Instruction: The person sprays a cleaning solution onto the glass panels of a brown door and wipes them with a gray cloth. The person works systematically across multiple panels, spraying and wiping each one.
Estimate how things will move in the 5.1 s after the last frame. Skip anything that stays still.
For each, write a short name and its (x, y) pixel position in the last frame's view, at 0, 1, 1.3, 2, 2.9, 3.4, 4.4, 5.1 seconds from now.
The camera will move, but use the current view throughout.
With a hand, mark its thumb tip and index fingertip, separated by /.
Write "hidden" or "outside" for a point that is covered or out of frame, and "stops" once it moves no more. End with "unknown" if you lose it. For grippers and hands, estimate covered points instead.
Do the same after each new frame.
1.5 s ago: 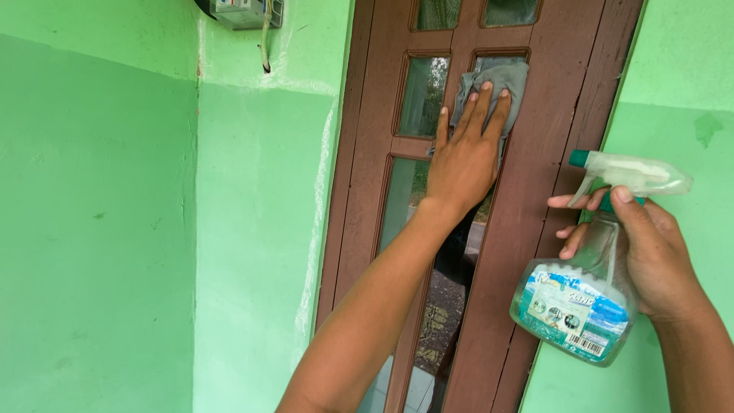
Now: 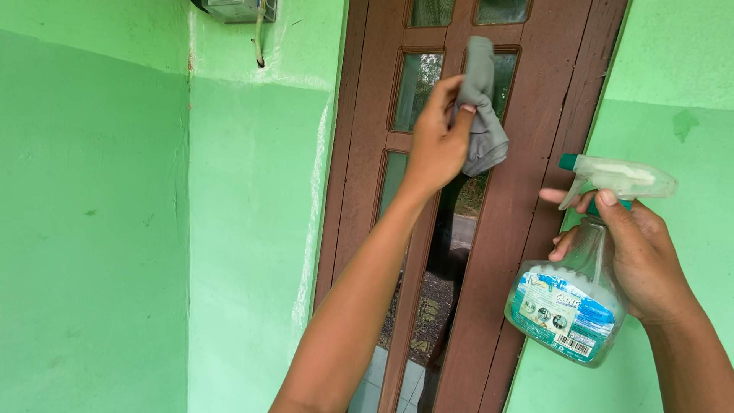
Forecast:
gray cloth: (482, 109) (497, 202) (488, 116) (472, 202) (457, 213) (470, 166) (474, 148) (482, 116)
clear spray bottle with teal nozzle: (579, 271) (547, 273) (561, 272) (561, 272) (562, 284) (557, 279) (563, 283) (557, 244)
left hand: (471, 107)/(471, 78) (467, 194)/(473, 171) (474, 124)/(466, 92) (470, 216)/(478, 177) (454, 213)/(461, 189) (465, 179)/(478, 159) (472, 173)/(479, 132) (481, 140)/(491, 100)
right hand: (601, 190)/(578, 214) (570, 193)/(537, 207) (589, 190)/(569, 211) (592, 198)/(572, 217) (590, 209)/(570, 226) (579, 207)/(562, 224) (580, 207)/(562, 223) (578, 170)/(553, 190)

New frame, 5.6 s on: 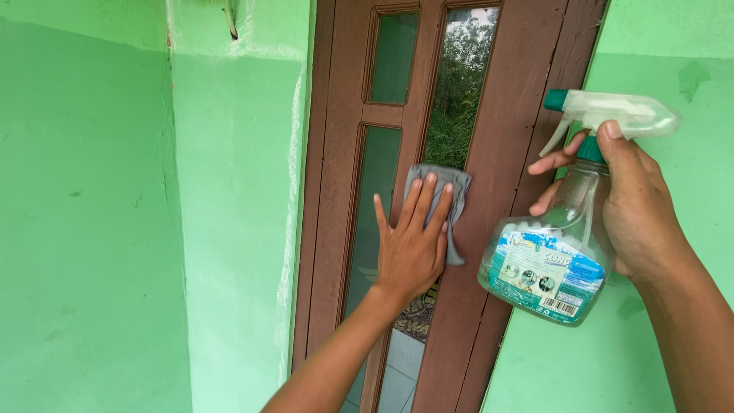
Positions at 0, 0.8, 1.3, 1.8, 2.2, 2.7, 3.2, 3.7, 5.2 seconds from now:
gray cloth: (439, 206) (439, 193) (461, 114) (466, 61) (441, 161) (467, 49) (439, 177) (460, 94) (486, 25)
left hand: (442, 225)/(447, 185) (443, 212)/(451, 170) (459, 138)/(468, 89) (464, 86)/(474, 34) (441, 189)/(452, 145) (465, 88)/(475, 36) (443, 202)/(450, 160) (457, 131)/(468, 75) (491, 56)/outside

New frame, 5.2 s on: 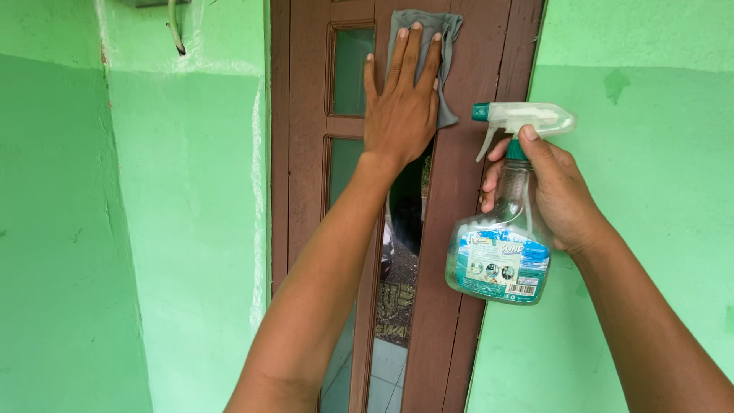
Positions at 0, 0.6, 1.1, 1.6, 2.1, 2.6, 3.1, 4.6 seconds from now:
gray cloth: (424, 60) (420, 109) (409, 198) (415, 84) (417, 93) (407, 198) (413, 84) (419, 74)
left hand: (431, 85)/(437, 34) (423, 130)/(428, 86) (413, 217)/(416, 178) (419, 108)/(423, 64) (421, 114)/(424, 70) (413, 215)/(415, 175) (418, 111)/(423, 63) (424, 100)/(429, 54)

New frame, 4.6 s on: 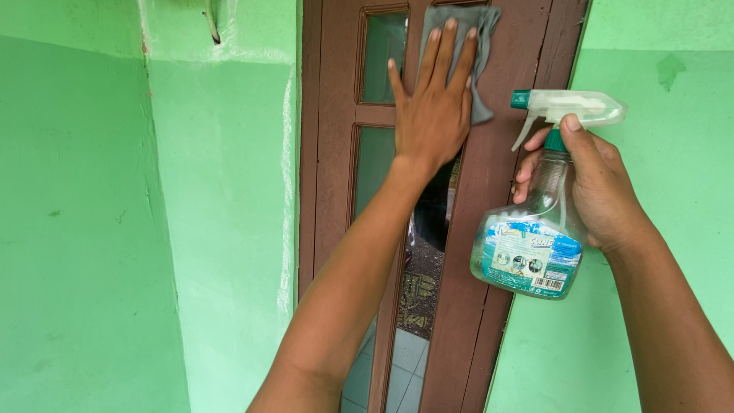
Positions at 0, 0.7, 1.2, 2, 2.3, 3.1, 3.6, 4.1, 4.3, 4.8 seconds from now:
gray cloth: (460, 57) (467, 44) (442, 184) (447, 138) (455, 82) (454, 94) (452, 120) (434, 222) (445, 149) (441, 193)
left hand: (463, 85)/(472, 35) (469, 69)/(476, 19) (445, 202)/(451, 158) (451, 158)/(456, 113) (458, 106)/(464, 57) (455, 120)/(462, 70) (452, 141)/(455, 101) (438, 243)/(440, 201) (446, 171)/(448, 126) (443, 217)/(446, 174)

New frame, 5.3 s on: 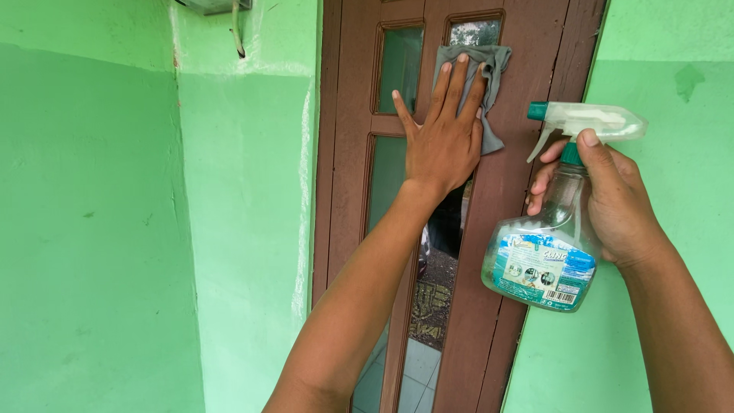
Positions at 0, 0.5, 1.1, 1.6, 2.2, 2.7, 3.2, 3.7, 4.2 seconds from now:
gray cloth: (473, 92) (449, 233) (441, 270) (480, 98) (473, 111) (454, 164) (481, 52) (457, 199) (468, 121)
clear spray bottle with teal nozzle: (552, 218) (552, 220) (548, 221) (556, 218) (566, 206) (560, 201) (561, 208) (560, 209) (557, 214)
left hand: (472, 118)/(480, 75) (451, 249)/(457, 210) (442, 289)/(447, 250) (479, 127)/(487, 78) (476, 135)/(481, 92) (456, 187)/(459, 143) (482, 78)/(489, 31) (459, 220)/(463, 177) (469, 144)/(473, 99)
right hand: (587, 127)/(547, 160) (589, 132)/(548, 164) (578, 141)/(543, 169) (595, 131)/(555, 161) (601, 109)/(560, 146) (595, 103)/(551, 140) (613, 113)/(562, 148) (608, 122)/(562, 154) (600, 123)/(557, 155)

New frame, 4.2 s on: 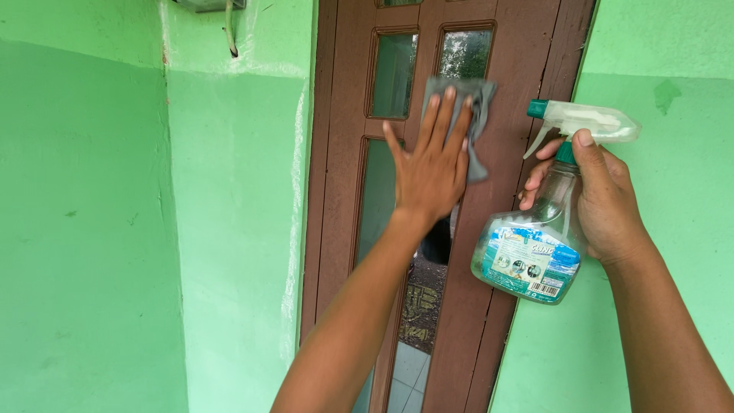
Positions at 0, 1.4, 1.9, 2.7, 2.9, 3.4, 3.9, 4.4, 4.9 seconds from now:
gray cloth: (459, 123) (475, 85) (451, 196) (442, 204) (459, 125) (436, 247) (446, 182) (459, 114) (439, 222)
left hand: (459, 145)/(464, 102) (476, 104)/(484, 65) (453, 213)/(461, 178) (445, 220)/(450, 184) (459, 149)/(467, 111) (444, 260)/(447, 225) (448, 205)/(454, 165) (461, 134)/(467, 92) (442, 240)/(448, 200)
right hand: (583, 127)/(543, 157) (597, 121)/(552, 154) (594, 124)/(549, 157) (574, 127)/(537, 160) (586, 124)/(547, 157) (570, 137)/(537, 166) (570, 139)/(535, 168) (580, 137)/(539, 167) (581, 138)/(538, 170)

